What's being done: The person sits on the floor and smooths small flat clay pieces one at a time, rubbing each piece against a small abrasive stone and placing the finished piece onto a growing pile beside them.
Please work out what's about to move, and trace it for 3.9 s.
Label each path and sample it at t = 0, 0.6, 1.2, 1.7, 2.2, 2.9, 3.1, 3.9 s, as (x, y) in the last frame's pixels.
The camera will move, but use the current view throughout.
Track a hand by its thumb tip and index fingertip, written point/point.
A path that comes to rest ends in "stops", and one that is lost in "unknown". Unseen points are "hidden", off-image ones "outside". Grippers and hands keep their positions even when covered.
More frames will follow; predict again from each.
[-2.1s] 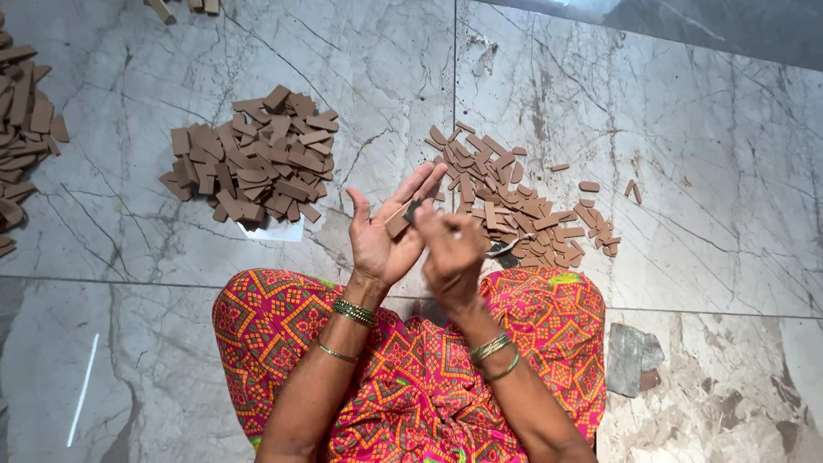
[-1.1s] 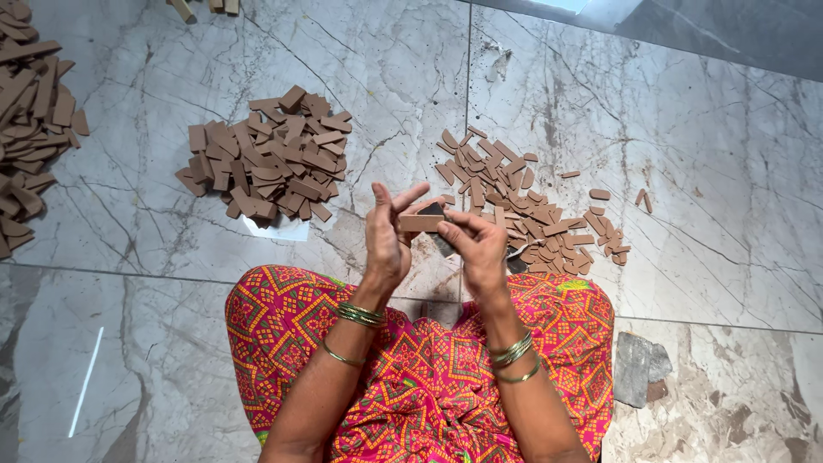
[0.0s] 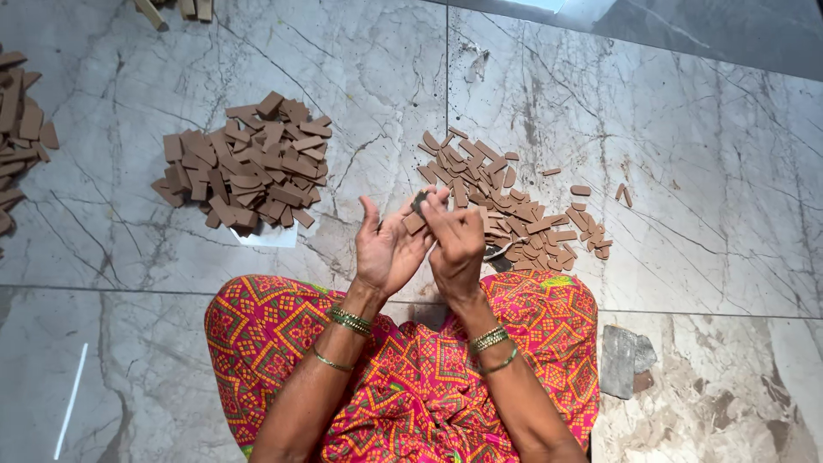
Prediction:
dark flat abrasive stone: (420, 203) (415, 294) (530, 215) (478, 222) (424, 220) (437, 211) (429, 218) (434, 209)
flat brown clay piece: (415, 221) hidden hidden (324, 189) stops
left hand: (353, 194)/(431, 186) (228, 147)/(282, 145) (282, 170)/(304, 171) (384, 197)/(400, 198) (383, 194)/(429, 190) (365, 186)/(435, 176) (372, 186)/(441, 184) (365, 190)/(440, 183)
right hand: (427, 238)/(415, 210) (426, 289)/(417, 275) (531, 211)/(540, 211) (471, 226)/(478, 219) (432, 225)/(444, 200) (449, 215)/(449, 193) (442, 239)/(433, 211) (445, 246)/(429, 212)

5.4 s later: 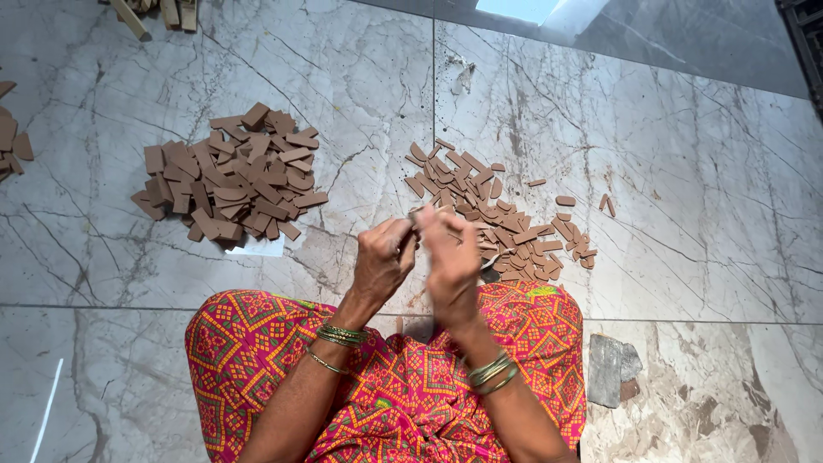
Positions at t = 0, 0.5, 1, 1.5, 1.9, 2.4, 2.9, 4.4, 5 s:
dark flat abrasive stone: (415, 221) hidden hidden hidden hidden (444, 213) (448, 248) hidden hidden
flat brown clay piece: (410, 225) (429, 224) (414, 226) (415, 225) (421, 225) (427, 221) (431, 238) (422, 231) (413, 234)
left hand: (414, 232)/(413, 222) (408, 238)/(417, 221) (404, 236)/(410, 223) (401, 238)/(411, 222) (404, 237)/(410, 223) (416, 227)/(420, 231) (417, 243)/(434, 222) (407, 239)/(421, 225) (405, 241)/(414, 224)
right hand: (440, 239)/(425, 208) (449, 236)/(449, 210) (440, 251)/(424, 222) (439, 242)/(422, 218) (445, 244)/(429, 212) (449, 225)/(450, 205) (444, 232)/(437, 227) (470, 240)/(458, 206) (439, 255)/(422, 223)

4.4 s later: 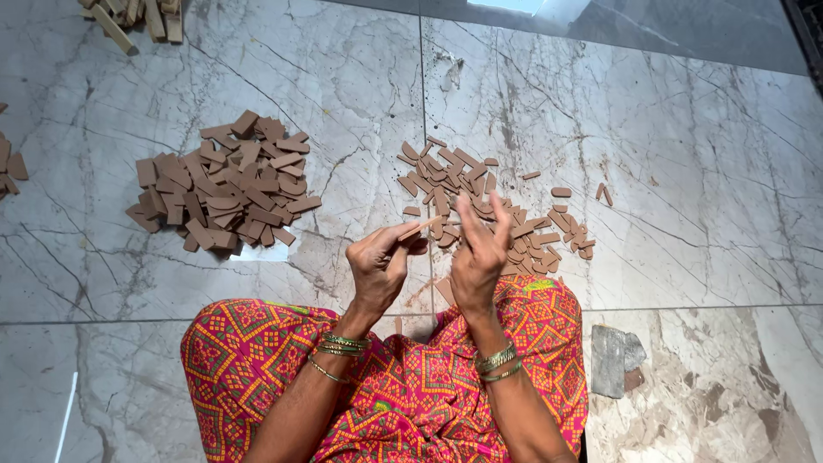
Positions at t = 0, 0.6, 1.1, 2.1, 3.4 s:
right hand: (465, 235)/(450, 201) (434, 252)/(415, 221) (448, 232)/(439, 206) (452, 242)/(434, 214) (450, 236)/(426, 208)

